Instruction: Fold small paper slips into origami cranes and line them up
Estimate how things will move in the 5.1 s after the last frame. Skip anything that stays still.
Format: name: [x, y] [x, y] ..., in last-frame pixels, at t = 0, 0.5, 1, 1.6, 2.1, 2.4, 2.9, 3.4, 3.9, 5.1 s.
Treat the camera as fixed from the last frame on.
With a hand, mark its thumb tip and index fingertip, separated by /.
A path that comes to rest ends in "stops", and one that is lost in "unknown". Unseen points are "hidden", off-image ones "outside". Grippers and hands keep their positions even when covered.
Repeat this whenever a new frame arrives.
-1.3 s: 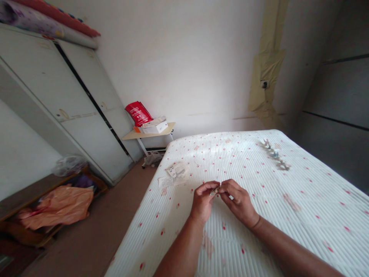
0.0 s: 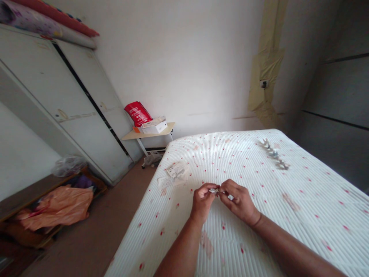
left hand: [215, 193]/[219, 187] [216, 191]/[219, 186] [216, 190]/[221, 189] [219, 192]/[222, 189] [221, 192]/[222, 191] [218, 190]/[220, 187] [219, 194]/[217, 193] [219, 194]/[217, 194] [220, 195]/[217, 194] [217, 193]/[214, 193]
right hand: [223, 193]/[221, 196] [220, 193]/[218, 192] [221, 191]/[219, 191] [221, 190]/[221, 191] [221, 188]/[222, 193] [222, 185]/[222, 193] [221, 190]/[222, 196] stops

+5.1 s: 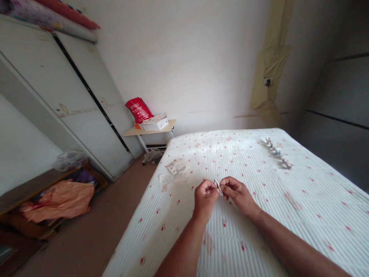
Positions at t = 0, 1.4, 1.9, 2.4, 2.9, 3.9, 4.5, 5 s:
right hand: [221, 186]/[222, 190] [221, 189]/[219, 193] [222, 191]/[213, 189] [225, 193]/[217, 192] [223, 192]/[217, 194] [218, 191]/[219, 193] stops

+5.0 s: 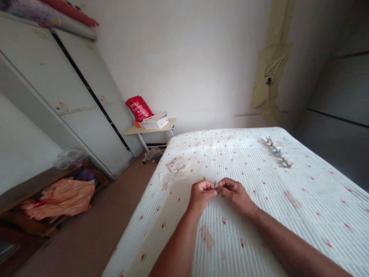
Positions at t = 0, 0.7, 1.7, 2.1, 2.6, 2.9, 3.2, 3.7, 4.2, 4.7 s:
right hand: [218, 188]/[221, 191] [219, 187]/[222, 190] [220, 190]/[223, 190] [224, 190]/[226, 194] [223, 188]/[226, 192] [225, 191]/[227, 195] [225, 192]/[227, 192] [222, 192]/[226, 188] [229, 189]/[228, 188] [222, 194]/[227, 188]

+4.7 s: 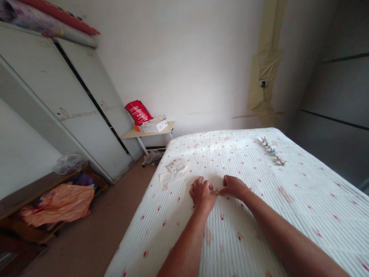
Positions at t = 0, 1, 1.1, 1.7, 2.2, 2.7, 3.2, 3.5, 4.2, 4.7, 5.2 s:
left hand: [215, 193]/[211, 189] [215, 193]/[211, 190] [215, 193]/[211, 190] [212, 194]/[211, 190] [213, 193]/[211, 190] [211, 194]/[211, 190] [211, 194]/[211, 191] [211, 194]/[211, 191] [207, 196]/[208, 191] [212, 193]/[208, 189] [210, 195]/[208, 190]
right hand: [220, 193]/[225, 187] [219, 192]/[223, 187] [220, 192]/[224, 187] [226, 190]/[227, 189] [220, 189]/[227, 187] [222, 192]/[227, 187] [223, 187]/[227, 187] [224, 185]/[225, 182] [219, 190]/[221, 186] [218, 190]/[221, 186] [232, 186]/[227, 184]

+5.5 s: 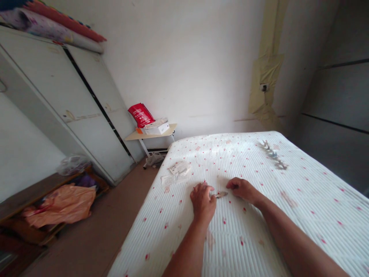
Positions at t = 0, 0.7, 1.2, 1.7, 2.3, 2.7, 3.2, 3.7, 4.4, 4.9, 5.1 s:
partly folded paper crane: [220, 195] [218, 196] [212, 189] [214, 188] stops
right hand: [237, 192]/[228, 189] [230, 194]/[227, 195] [224, 188]/[224, 187] [219, 187]/[222, 187] [219, 187]/[222, 186] [221, 184]/[221, 185] [221, 185]/[222, 187] [221, 184]/[219, 184] [219, 190]/[220, 184] [218, 190]/[219, 191] [219, 187]/[219, 191]

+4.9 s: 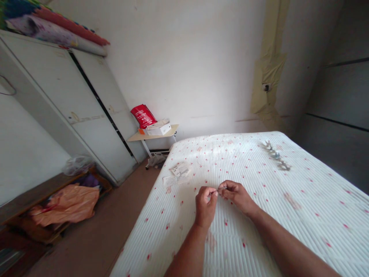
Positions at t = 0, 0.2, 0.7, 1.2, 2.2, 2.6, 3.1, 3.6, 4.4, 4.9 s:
right hand: [219, 191]/[220, 192] [220, 188]/[220, 192] [225, 183]/[221, 185] [224, 183]/[221, 185] [220, 189]/[220, 188] [219, 189]/[219, 190] stops

